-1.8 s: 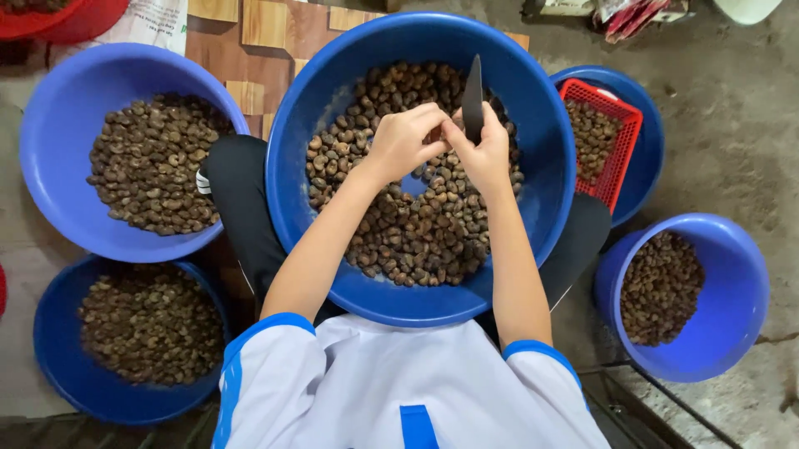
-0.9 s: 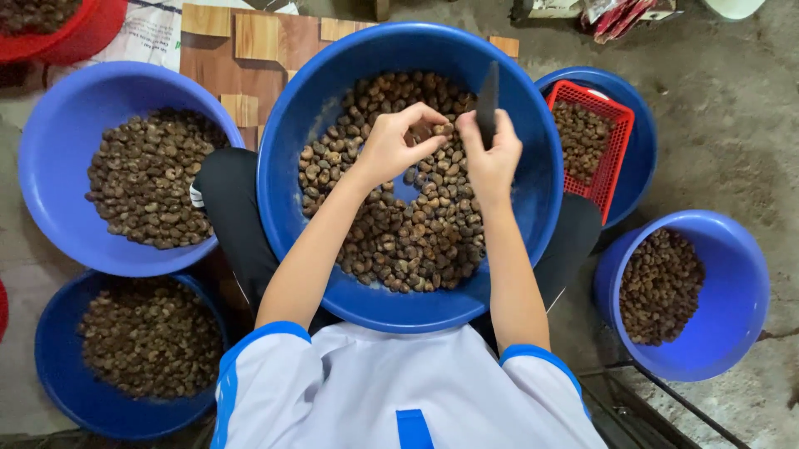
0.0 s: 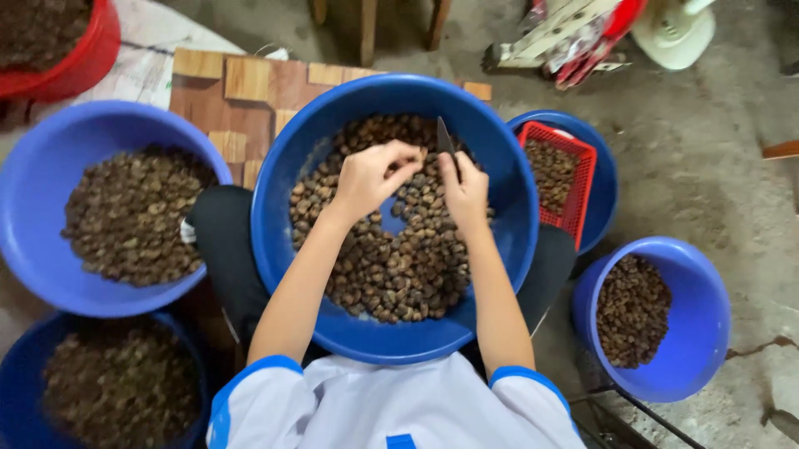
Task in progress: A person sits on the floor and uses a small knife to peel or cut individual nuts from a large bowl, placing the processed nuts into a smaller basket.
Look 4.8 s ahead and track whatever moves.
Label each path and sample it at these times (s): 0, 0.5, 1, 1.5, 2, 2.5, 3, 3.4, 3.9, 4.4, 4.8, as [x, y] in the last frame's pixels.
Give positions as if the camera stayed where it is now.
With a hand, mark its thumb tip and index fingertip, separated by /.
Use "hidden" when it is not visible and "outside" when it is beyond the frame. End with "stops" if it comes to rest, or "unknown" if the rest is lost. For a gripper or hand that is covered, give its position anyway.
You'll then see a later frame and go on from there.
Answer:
small dark knife: [446, 143] [447, 147] [425, 145] [435, 151] [448, 149] [433, 155] [541, 141] [601, 154] [496, 142] [446, 149] [449, 144]
brown nut: [422, 153] [425, 159] [401, 137] [418, 179] [429, 157] [415, 150] hidden hidden hidden hidden hidden
left hand: [417, 166]/[420, 154] [418, 161]/[430, 176] [398, 142]/[404, 150] [424, 187]/[421, 171] [424, 165]/[432, 155] [411, 156]/[415, 158] [418, 150]/[405, 142] [437, 196]/[448, 185] [429, 176]/[433, 165] [418, 157]/[421, 142] [428, 167]/[433, 154]
right hand: [445, 158]/[443, 174] [430, 160]/[424, 160] [430, 156]/[434, 175] [427, 163]/[424, 170] [435, 164]/[430, 165] [435, 161]/[434, 179] [513, 143]/[518, 144] [579, 151]/[591, 146] [484, 146]/[489, 145] [434, 164]/[440, 156] [442, 166]/[436, 162]

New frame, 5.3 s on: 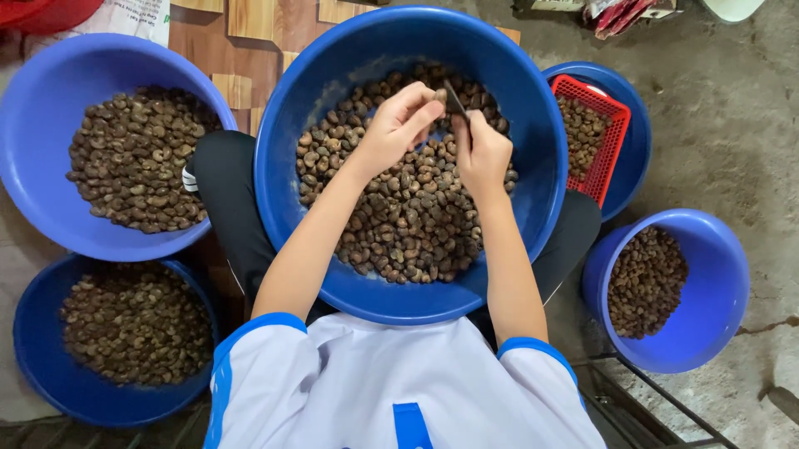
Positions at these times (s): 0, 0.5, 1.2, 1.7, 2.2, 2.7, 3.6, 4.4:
small dark knife: [456, 104] [468, 107] [462, 107] [493, 86] [537, 101] [593, 95] [497, 104] [487, 94]
brown nut: [441, 96] [443, 100] [446, 105] [466, 123] hidden hidden hidden hidden
left hand: [438, 105]/[443, 111] [451, 138]/[444, 129] [443, 117]/[446, 102] [454, 134]/[458, 118] [470, 153]/[466, 130] [456, 169]/[466, 158] [461, 133]/[465, 152] [461, 132]/[462, 138]
right hand: [460, 122]/[459, 119] [452, 121]/[455, 129] [461, 123]/[459, 119] [485, 108]/[476, 108] [503, 114]/[513, 111] [559, 92]/[578, 91] [472, 120]/[464, 117] [486, 110]/[474, 133]

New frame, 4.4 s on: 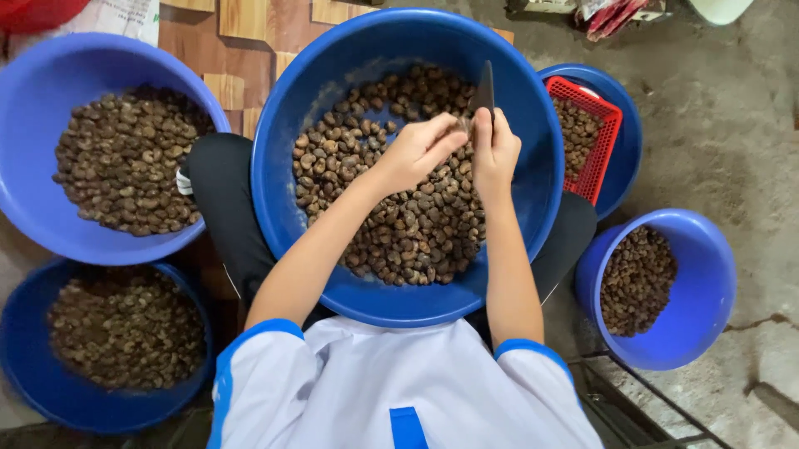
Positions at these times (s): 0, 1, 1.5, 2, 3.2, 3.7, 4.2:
small dark knife: [486, 97] [474, 99] [463, 113] [480, 105] [628, 97] [600, 93] [576, 86]
large blue plastic basin of nuts: [407, 166] [407, 166] [407, 166] [407, 166] [439, 170] [432, 171] [442, 172]
brown nut: [463, 126] [451, 132] [440, 114] [447, 119] hidden hidden hidden
left hand: [461, 135]/[461, 141] [451, 141]/[449, 123] [447, 126]/[445, 130] [441, 134]/[435, 134] [432, 196]/[410, 183] [497, 173]/[498, 169] [509, 163]/[501, 163]
right hand: [485, 113]/[473, 136] [462, 122]/[456, 128] [468, 125]/[457, 137] [459, 126]/[460, 114] [606, 100]/[610, 97] [587, 99]/[587, 98] [565, 96]/[566, 99]

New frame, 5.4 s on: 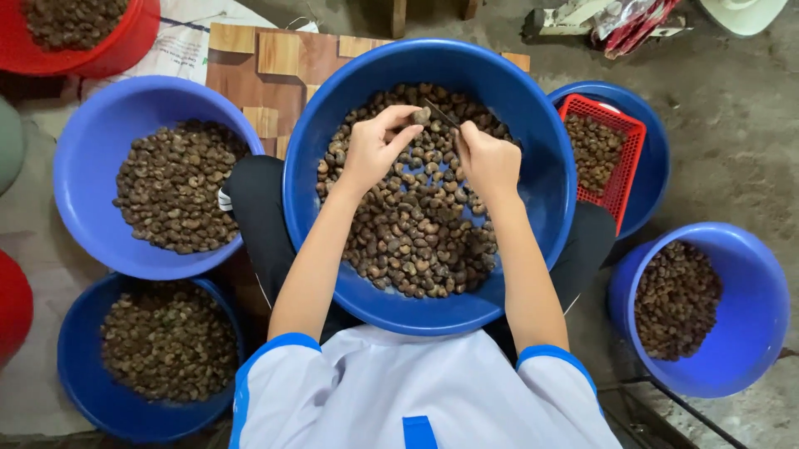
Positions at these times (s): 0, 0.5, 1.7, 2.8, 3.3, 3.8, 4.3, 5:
small dark knife: [443, 116] [469, 108] [453, 114] [475, 107] [471, 111] [445, 129] [463, 114] [564, 103]
brown nut: [421, 116] [443, 137] [432, 144] [457, 151] [448, 146] [426, 126] [446, 138] hidden
left hand: [417, 126]/[420, 110] [439, 147]/[436, 145] [436, 150]/[434, 133] [456, 159]/[441, 167] [444, 151]/[453, 169] [428, 132]/[426, 162] [442, 159]/[445, 154] [420, 230]/[420, 216]
right hand: [458, 128]/[467, 144] [457, 126]/[445, 132] [446, 134]/[438, 140] [476, 121]/[465, 143] [457, 130]/[457, 140] [451, 137]/[458, 149] [444, 139]/[446, 134] [550, 97]/[566, 94]

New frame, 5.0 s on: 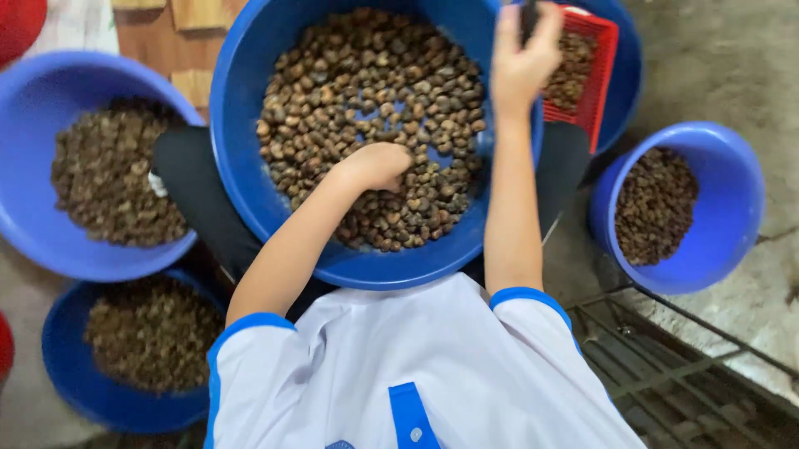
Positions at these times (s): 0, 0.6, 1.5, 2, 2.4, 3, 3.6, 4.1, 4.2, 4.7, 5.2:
small dark knife: [528, 17] [392, 37] [409, 44] [401, 63] [398, 58] [425, 42] [403, 54] [409, 54] [404, 54] [396, 66] [539, 34]
brown nut: hidden [344, 58] [369, 56] [366, 53] [367, 51] [402, 82] [372, 60] [391, 91] [390, 83] [381, 77] hidden
left hand: [392, 187]/[390, 172] [338, 62]/[343, 62] [355, 57]/[377, 67] [358, 61]/[371, 68] [351, 57]/[373, 68] [401, 99]/[395, 91] [375, 75]/[371, 58] [395, 104]/[395, 84] [391, 96]/[391, 79] [382, 87]/[383, 70] [415, 128]/[389, 122]
right hand: [511, 12]/[530, 5] [392, 57]/[401, 53] [417, 68]/[424, 70] [407, 75]/[423, 89] [404, 75]/[424, 93] [426, 64]/[422, 74] [419, 71]/[425, 76] [411, 82]/[403, 89] [411, 80]/[403, 94] [411, 72]/[431, 88] [518, 21]/[523, 17]

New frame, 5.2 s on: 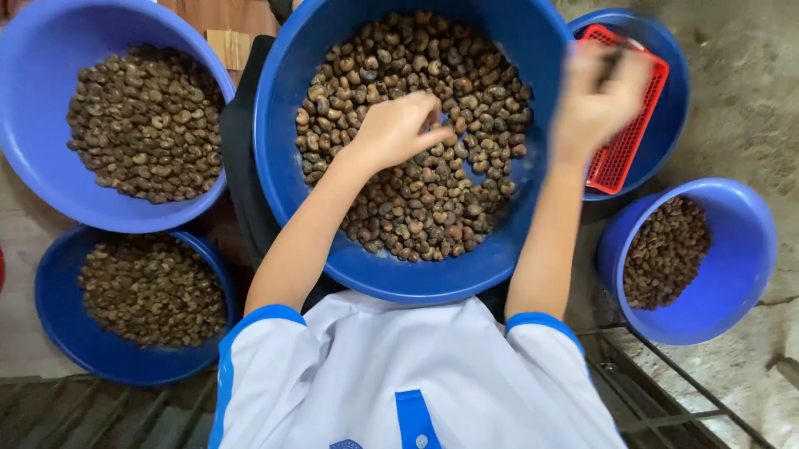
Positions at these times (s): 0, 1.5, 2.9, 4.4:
small dark knife: [609, 65] [471, 68] [448, 74] [456, 89]
brown nut: hidden [449, 71] [424, 65] [437, 75]
left hand: [453, 135]/[426, 124] [445, 81]/[451, 75] [420, 80]/[419, 59] [431, 78]/[432, 103]
right hand: [591, 48]/[595, 43] [453, 87]/[457, 79] [450, 87]/[464, 98] [457, 88]/[459, 91]

